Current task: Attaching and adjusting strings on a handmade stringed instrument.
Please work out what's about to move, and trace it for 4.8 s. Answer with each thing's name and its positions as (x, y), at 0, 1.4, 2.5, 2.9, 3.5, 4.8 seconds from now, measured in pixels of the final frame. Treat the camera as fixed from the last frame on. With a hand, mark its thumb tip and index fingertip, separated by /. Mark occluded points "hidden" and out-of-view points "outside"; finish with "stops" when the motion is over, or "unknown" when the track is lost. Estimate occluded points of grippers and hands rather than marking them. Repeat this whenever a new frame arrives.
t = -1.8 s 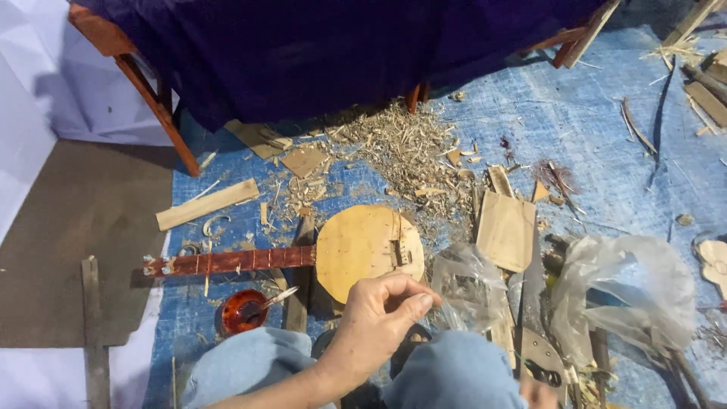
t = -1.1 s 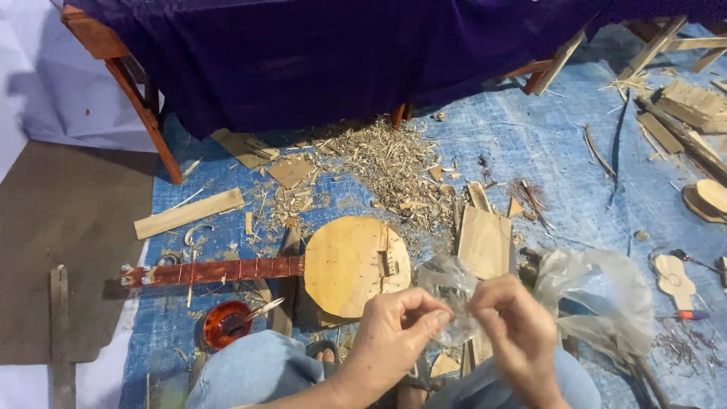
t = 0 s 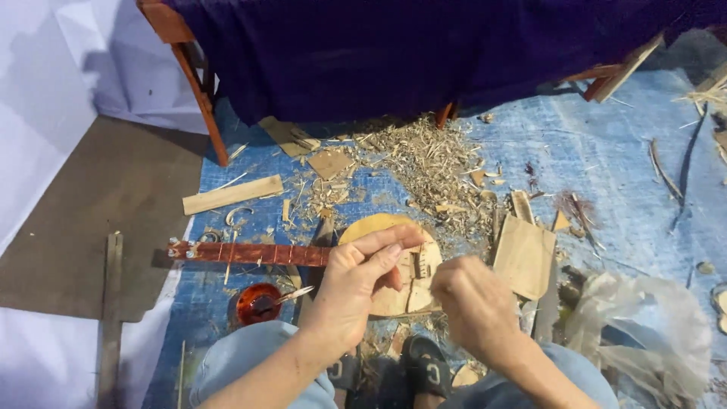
thin instrument string: (427, 267) (436, 270) (436, 274) (430, 266) (436, 271) (456, 269)
left hand: (402, 254)/(414, 231) (426, 268)/(420, 292) (422, 269)/(423, 272) (418, 270)/(419, 277) (430, 276)/(430, 280) (439, 281)/(441, 279)
right hand: (440, 285)/(440, 288) (451, 273)/(452, 274) (446, 291)/(450, 288) (453, 274)/(440, 267) (451, 276)/(444, 275) (483, 262)/(469, 255)

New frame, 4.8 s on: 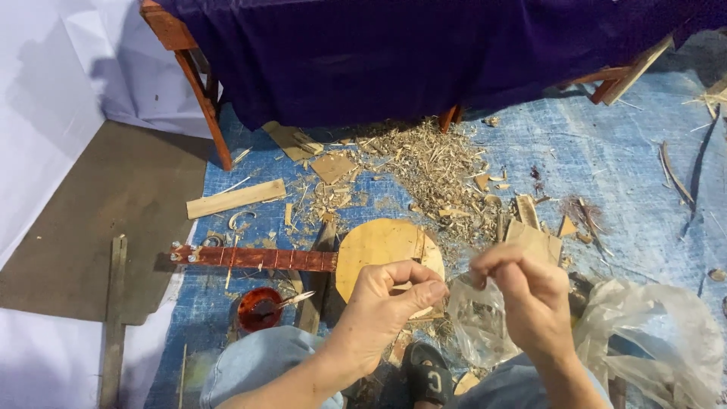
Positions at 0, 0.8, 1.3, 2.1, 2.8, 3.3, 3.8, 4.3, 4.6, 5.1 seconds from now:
thin instrument string: (458, 281) (450, 278) (456, 286) (446, 273) (435, 268) (448, 278) (444, 268) (442, 266) (439, 268) (447, 278)
left hand: (441, 294)/(443, 291) (438, 285)/(441, 285) (453, 303)/(447, 298) (435, 275)/(436, 279) (429, 265)/(427, 264) (442, 291)/(443, 296) (430, 271)/(436, 272) (433, 271)/(436, 268) (434, 272)/(440, 266) (439, 284)/(445, 273)
right hand: (487, 274)/(472, 267) (463, 283)/(463, 288) (467, 281)/(466, 277) (460, 280)/(456, 275) (447, 284)/(445, 279) (460, 277)/(459, 269) (454, 278)/(456, 275) (452, 275)/(452, 271) (446, 277)/(443, 276) (448, 282)/(446, 277)

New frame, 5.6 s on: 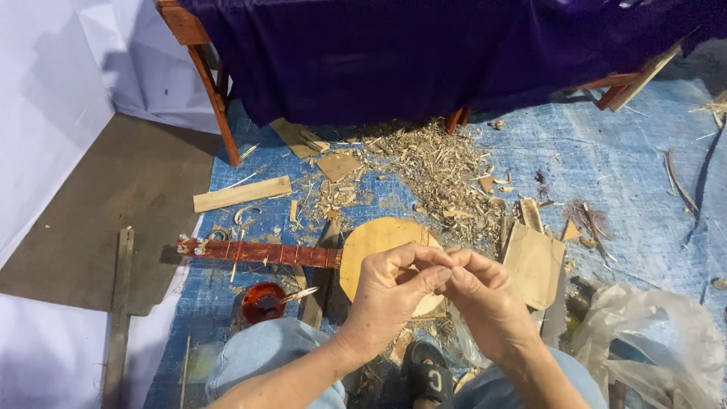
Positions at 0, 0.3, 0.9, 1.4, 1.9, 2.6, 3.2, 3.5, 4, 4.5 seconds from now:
thin instrument string: (452, 270) (454, 276) (441, 266) (439, 268) (429, 257) (418, 251) (428, 256) (429, 257) (432, 259) (437, 259)
left hand: (447, 276)/(451, 270) (450, 284)/(453, 274) (438, 268)/(434, 268) (435, 269)/(432, 265) (424, 258)/(419, 259) (416, 254)/(411, 257) (419, 259)/(418, 262) (423, 260)/(421, 267) (424, 261)/(420, 265) (429, 265)/(429, 270)
right hand: (454, 277)/(449, 275) (453, 283)/(449, 284) (441, 281)/(435, 278) (437, 280)/(445, 276) (427, 268)/(430, 279) (423, 250)/(429, 261) (429, 273)/(440, 261) (434, 271)/(434, 262) (433, 267)/(440, 265) (439, 272)/(439, 274)

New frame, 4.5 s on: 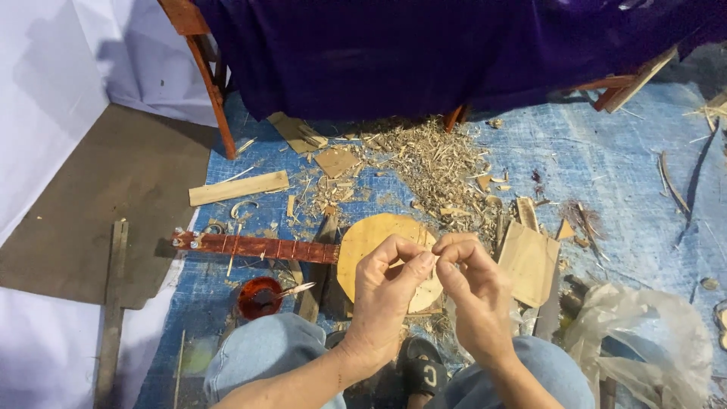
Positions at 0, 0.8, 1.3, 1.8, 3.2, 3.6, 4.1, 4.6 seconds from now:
thin instrument string: (437, 257) (440, 265) (422, 256) (416, 265) (430, 260) (425, 253) (429, 259) (431, 274)
left hand: (429, 263)/(429, 268) (433, 269)/(434, 274) (408, 245)/(407, 242) (406, 238)/(404, 248) (400, 237)/(397, 238) (387, 226)/(386, 226) (412, 237)/(412, 239) (429, 248)/(431, 252)
right hand: (439, 271)/(439, 272) (451, 275)/(444, 274) (441, 292)/(442, 304) (438, 310)/(436, 317) (467, 285)/(464, 286) (464, 282)/(462, 288) (457, 287)/(460, 285) (438, 297)/(428, 301)

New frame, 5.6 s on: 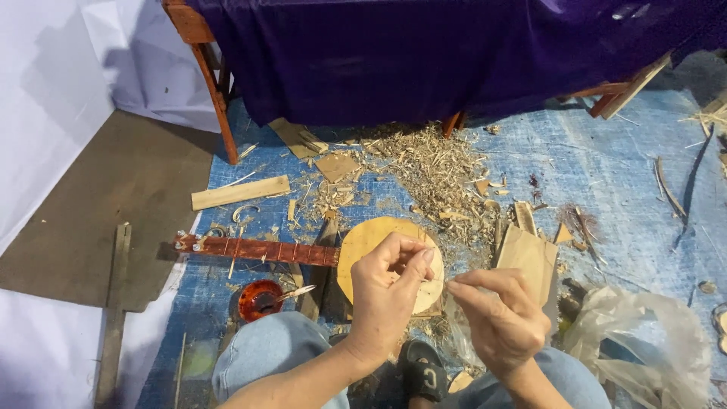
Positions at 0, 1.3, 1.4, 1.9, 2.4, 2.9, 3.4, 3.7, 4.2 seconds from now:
thin instrument string: (441, 270) (422, 258) (424, 259) (431, 269) (445, 276) (448, 277) (443, 279) (440, 279) (435, 272)
left hand: (431, 258)/(431, 258) (408, 241)/(408, 241) (411, 246)/(409, 247) (424, 262)/(437, 254) (442, 289)/(446, 288) (442, 286)/(445, 290) (437, 286)/(437, 285) (432, 284)/(435, 285) (427, 279)/(432, 270)
right hand: (454, 292)/(453, 288) (436, 279)/(434, 269) (441, 280)/(440, 268) (439, 285)/(438, 280) (447, 284)/(446, 272) (456, 284)/(454, 274) (445, 293)/(448, 270) (447, 284)/(448, 277) (444, 281)/(444, 271)

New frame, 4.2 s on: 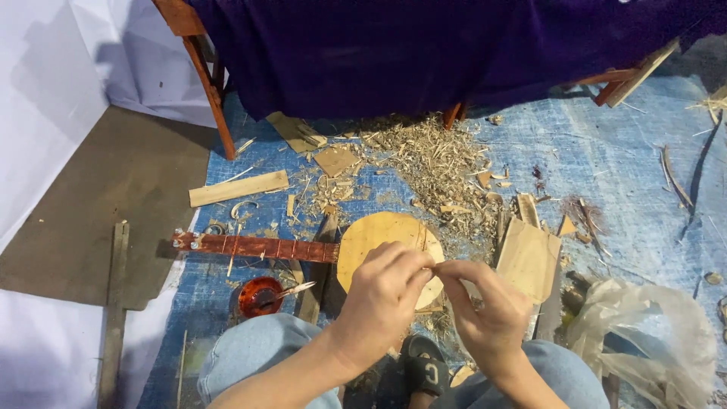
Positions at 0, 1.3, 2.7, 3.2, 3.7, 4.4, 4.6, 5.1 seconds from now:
thin instrument string: (434, 268) (443, 268) (446, 257) (490, 266) (446, 294) (430, 286) stops
left hand: (426, 276)/(431, 266) (425, 274)/(426, 271) (432, 244)/(456, 253) (465, 268)/(461, 269) (430, 295)/(426, 297) (418, 283)/(410, 288) (416, 291)/(407, 296) (411, 287)/(404, 295)
right hand: (444, 277)/(444, 267) (458, 279)/(457, 283) (461, 266)/(458, 268) (524, 246)/(520, 250) (458, 294)/(461, 299) (441, 287)/(444, 291) (436, 288)/(440, 290) (438, 287)/(444, 281)

